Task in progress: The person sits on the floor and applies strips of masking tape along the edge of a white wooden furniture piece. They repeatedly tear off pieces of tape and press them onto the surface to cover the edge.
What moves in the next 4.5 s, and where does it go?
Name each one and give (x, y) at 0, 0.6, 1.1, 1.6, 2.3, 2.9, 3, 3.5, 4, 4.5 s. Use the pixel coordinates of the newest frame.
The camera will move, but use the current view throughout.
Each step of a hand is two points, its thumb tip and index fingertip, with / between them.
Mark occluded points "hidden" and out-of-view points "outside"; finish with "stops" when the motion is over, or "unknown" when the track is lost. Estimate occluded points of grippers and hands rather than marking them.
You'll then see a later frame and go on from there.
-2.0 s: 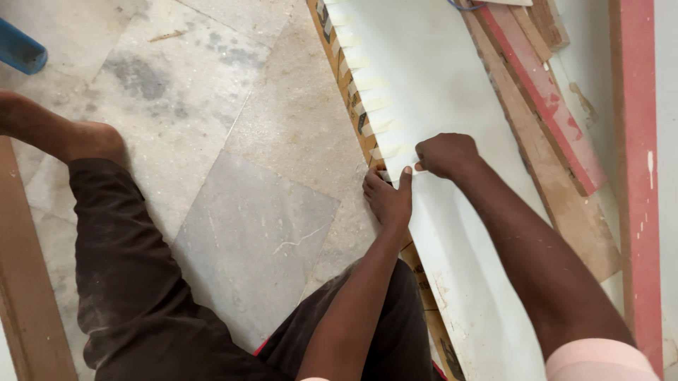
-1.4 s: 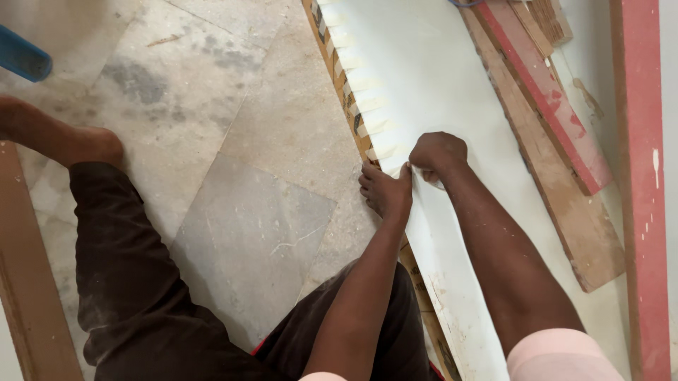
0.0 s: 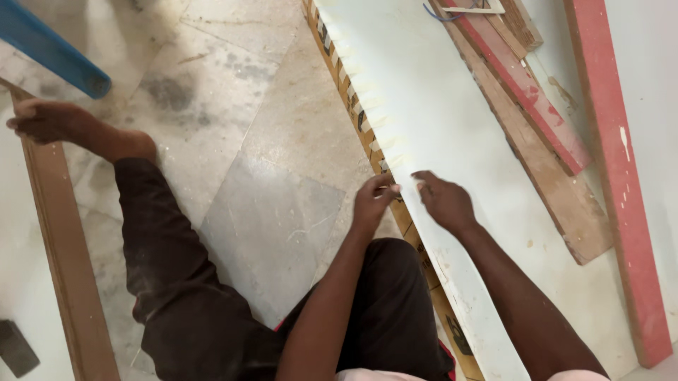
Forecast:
roll of masking tape: (421, 186) (413, 200) (409, 199) (414, 198) (402, 195) (403, 194) (403, 194) (409, 189) (438, 182) (435, 179)
left hand: (397, 187)/(391, 178) (381, 196)/(385, 194) (400, 203)/(396, 195) (386, 198)/(389, 199) (388, 198)/(387, 201) (391, 195)/(391, 198) (391, 195)/(391, 197) (388, 194)/(386, 199) (380, 194)/(384, 195) (414, 184)/(381, 186)
right hand: (421, 187)/(418, 177) (408, 205)/(409, 182) (405, 213)/(405, 182) (408, 206)/(418, 193) (400, 202)/(408, 193) (402, 200)/(409, 193) (401, 200)/(409, 194) (409, 196)/(413, 188) (429, 184)/(433, 186) (428, 183)/(432, 183)

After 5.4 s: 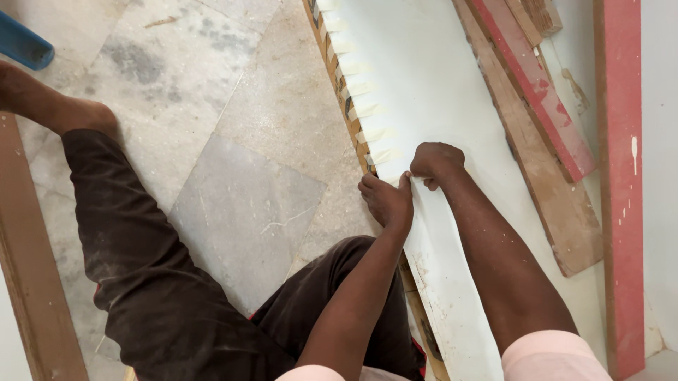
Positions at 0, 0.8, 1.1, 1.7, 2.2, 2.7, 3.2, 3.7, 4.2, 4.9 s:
roll of masking tape: hidden (470, 167) (473, 169) (470, 165) (464, 151) (462, 156) (461, 152) (461, 150) (461, 152) (479, 194)
left hand: (409, 175)/(373, 177) (387, 170)/(372, 175) (366, 175)/(364, 169) (348, 156)/(346, 157) (349, 139)/(344, 130) (341, 160)/(348, 162) (326, 116)/(332, 114) (295, 6)/(306, 15) (305, 54)/(313, 51) (257, 227)/(261, 234)
right hand: (416, 173)/(424, 181) (406, 176)/(459, 154) (405, 170)/(457, 154) (427, 168)/(452, 155) (423, 161)/(444, 144) (423, 163)/(444, 147) (422, 165)/(442, 147) (423, 166)/(445, 155) (421, 166)/(443, 150) (443, 202)/(458, 184)

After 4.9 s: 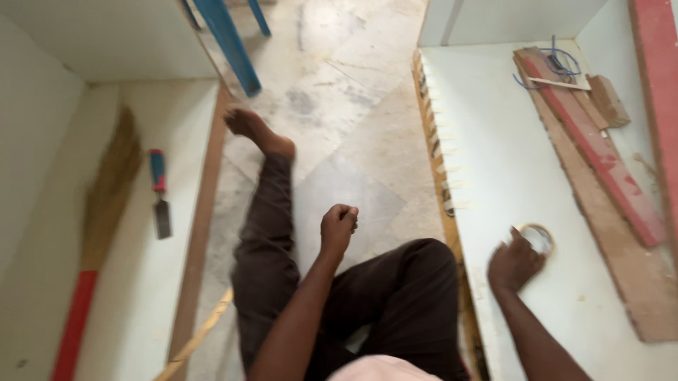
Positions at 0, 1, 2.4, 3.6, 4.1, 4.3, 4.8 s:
roll of masking tape: (535, 240) (548, 230) (386, 231) (332, 216) (391, 234) (413, 240) (463, 254)
left hand: (355, 208)/(355, 216) (369, 233)/(368, 214) (400, 196)/(386, 196) (302, 215)/(298, 211) unknown
right hand: (501, 245)/(515, 230) (545, 226)/(567, 202) (456, 208)/(468, 177) unknown

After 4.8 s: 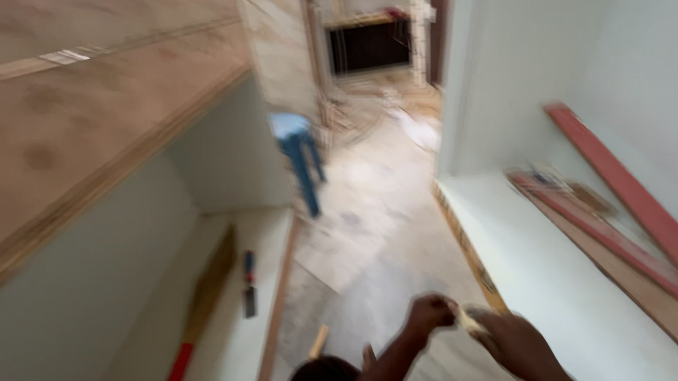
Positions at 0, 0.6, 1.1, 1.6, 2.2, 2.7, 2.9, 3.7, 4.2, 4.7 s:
roll of masking tape: (472, 323) (531, 314) (512, 300) (507, 300) (522, 301) (548, 305) (558, 306) (568, 293) (561, 306) (511, 345)
left hand: (454, 309)/(454, 310) (477, 316)/(477, 318) (482, 317)/(485, 319) (484, 317)/(487, 320) (481, 308)/(480, 317) (509, 312)/(478, 307) (512, 313)/(478, 310) (510, 305)/(470, 304) (492, 315)/(486, 314) (505, 340)/(502, 336)
right hand: (475, 328)/(469, 305) (522, 314)/(525, 313) (510, 300)/(511, 301) (506, 301)/(507, 301) (518, 304)/(523, 304) (517, 309)/(525, 311) (516, 312)/(525, 309) (544, 300)/(574, 293) (522, 309)/(548, 296) (510, 349)/(507, 337)

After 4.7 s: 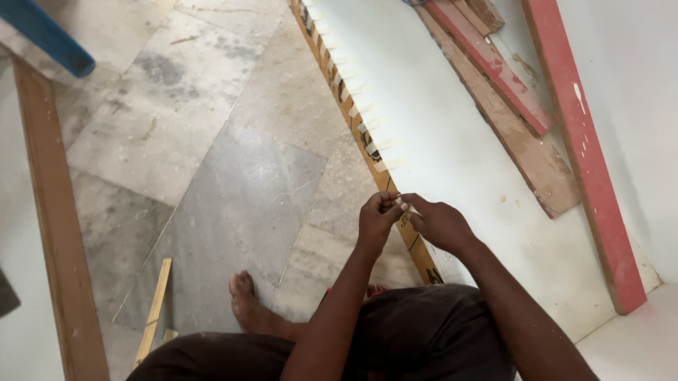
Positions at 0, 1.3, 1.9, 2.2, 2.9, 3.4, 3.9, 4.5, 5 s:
roll of masking tape: (411, 210) (386, 226) (382, 265) (389, 270) (390, 279) (411, 232) (390, 224) (376, 241) (387, 220)
left hand: (404, 203)/(399, 194) (375, 231)/(371, 222) (365, 257)/(362, 253) (376, 267)/(370, 267) (375, 269)/(378, 268) (336, 246)/(334, 236) (375, 256)/(368, 246) (378, 280)/(387, 257) (370, 274)/(366, 271)
right hand: (410, 217)/(406, 199) (388, 229)/(384, 215) (387, 275)/(374, 243) (385, 274)/(377, 255) (382, 258)/(373, 256) (405, 242)/(406, 216) (380, 243)/(376, 241) (382, 243)/(371, 245) (377, 247)/(371, 243)

